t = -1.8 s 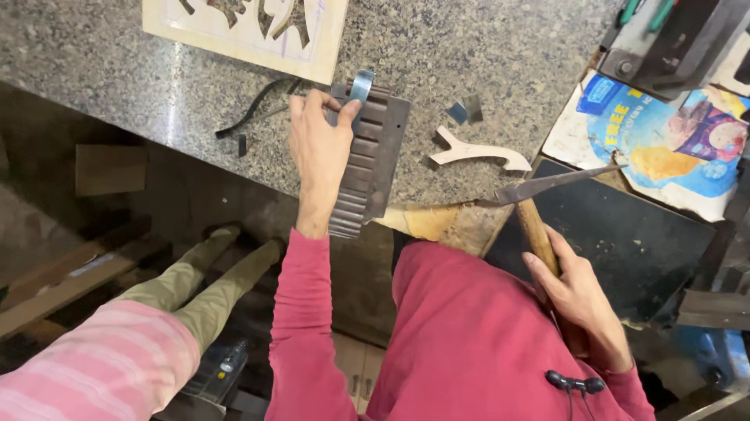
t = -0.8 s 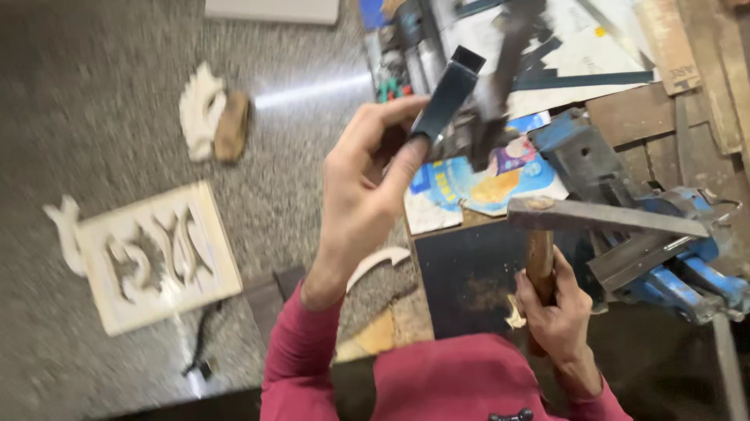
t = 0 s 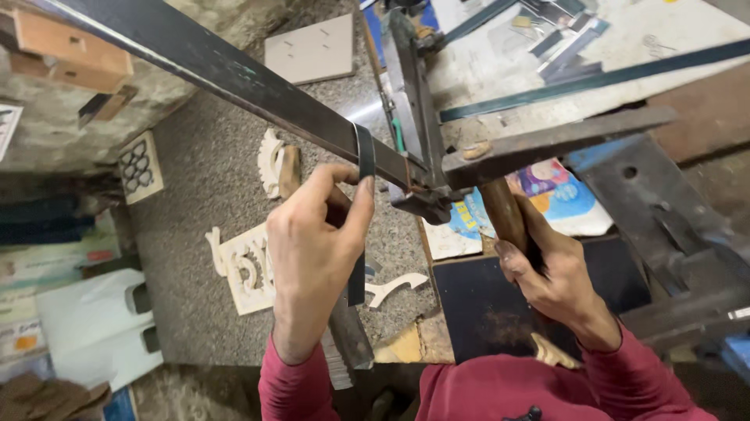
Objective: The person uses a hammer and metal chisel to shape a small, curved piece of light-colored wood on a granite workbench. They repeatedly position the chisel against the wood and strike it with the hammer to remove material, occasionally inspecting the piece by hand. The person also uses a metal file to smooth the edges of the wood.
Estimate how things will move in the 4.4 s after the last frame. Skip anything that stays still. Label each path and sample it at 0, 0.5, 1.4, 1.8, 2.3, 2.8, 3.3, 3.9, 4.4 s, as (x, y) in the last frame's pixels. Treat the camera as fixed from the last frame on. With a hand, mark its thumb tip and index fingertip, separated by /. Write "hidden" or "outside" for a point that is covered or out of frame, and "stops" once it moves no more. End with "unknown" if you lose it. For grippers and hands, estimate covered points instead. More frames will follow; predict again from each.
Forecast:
curved blue steel strip: (362, 205) (390, 178) (407, 200) (320, 314) (336, 312) (347, 307) (332, 324) stops
wooden-handled hammer: (498, 196) (443, 126) (524, 255) (500, 320) (489, 333) stops
curved forked piece of light wood: (395, 284) (395, 284) (395, 284) (395, 284) (413, 289) (422, 298) (410, 309) (404, 308) (398, 309)
left hand: (366, 182)/(355, 177) (392, 174)/(382, 167) (375, 228)/(375, 211) (323, 328)/(318, 316) (335, 313)/(330, 307) (346, 307)/(340, 297) (325, 334)/(312, 323) stops
right hand: (502, 245)/(515, 188) (463, 176)/(472, 108) (522, 285)/(526, 242) (492, 343)/(501, 313) (357, 321)/(351, 291) (365, 310)/(355, 291) (367, 313)/(357, 295) stops

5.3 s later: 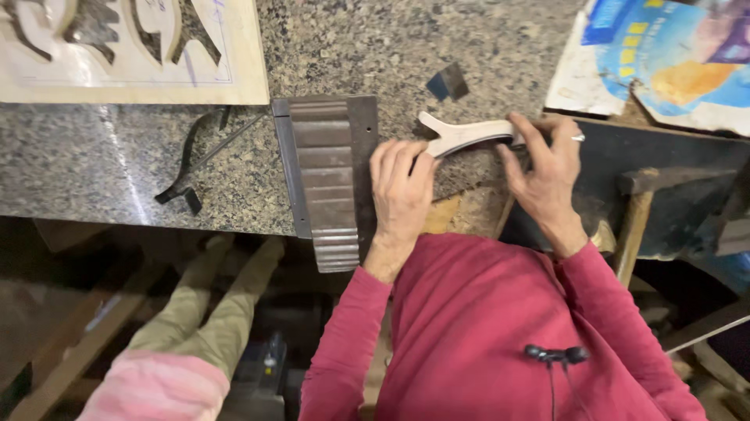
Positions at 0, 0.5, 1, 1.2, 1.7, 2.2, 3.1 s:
curved blue steel strip: (451, 151) (498, 308) (421, 322) (420, 312) (359, 260) (297, 234) (324, 216)
grooved steel forming block: (326, 178) (326, 178) (326, 178) (311, 170) (315, 81) stops
curved forked piece of light wood: (471, 132) (472, 111) stops
left hand: (437, 163)/(432, 154) (479, 322)/(490, 333) (344, 312)/(298, 301) (337, 289)/(313, 278) (295, 236)/(274, 207) (227, 237)/(234, 218) (323, 237)/(308, 233)
right hand: (499, 152)/(515, 115) (517, 303)/(511, 283) (443, 343)/(438, 334) (440, 337)/(435, 328) (366, 289)/(364, 274) (308, 275)/(307, 260) (347, 236)/(349, 241)

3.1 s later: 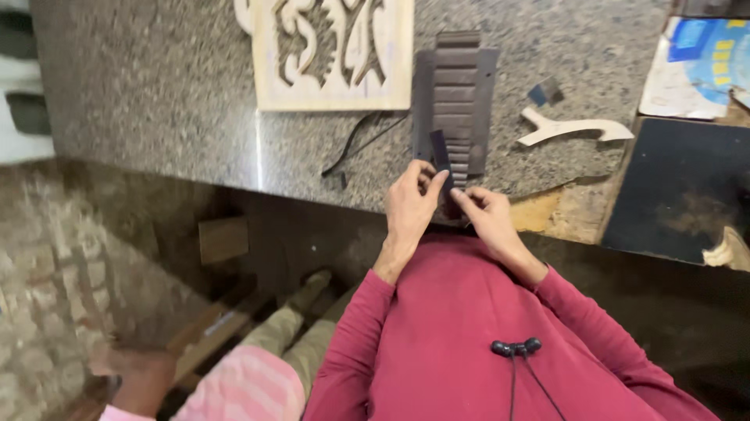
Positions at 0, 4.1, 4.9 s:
curved blue steel strip: (443, 167) (457, 141) (444, 133)
long flat steel bar: hidden outside (461, 39)
left hand: (445, 171)/(432, 172) (451, 151)/(441, 121) (441, 140)/(431, 106)
right hand: (456, 194)/(455, 206) outside (525, 9)/outside

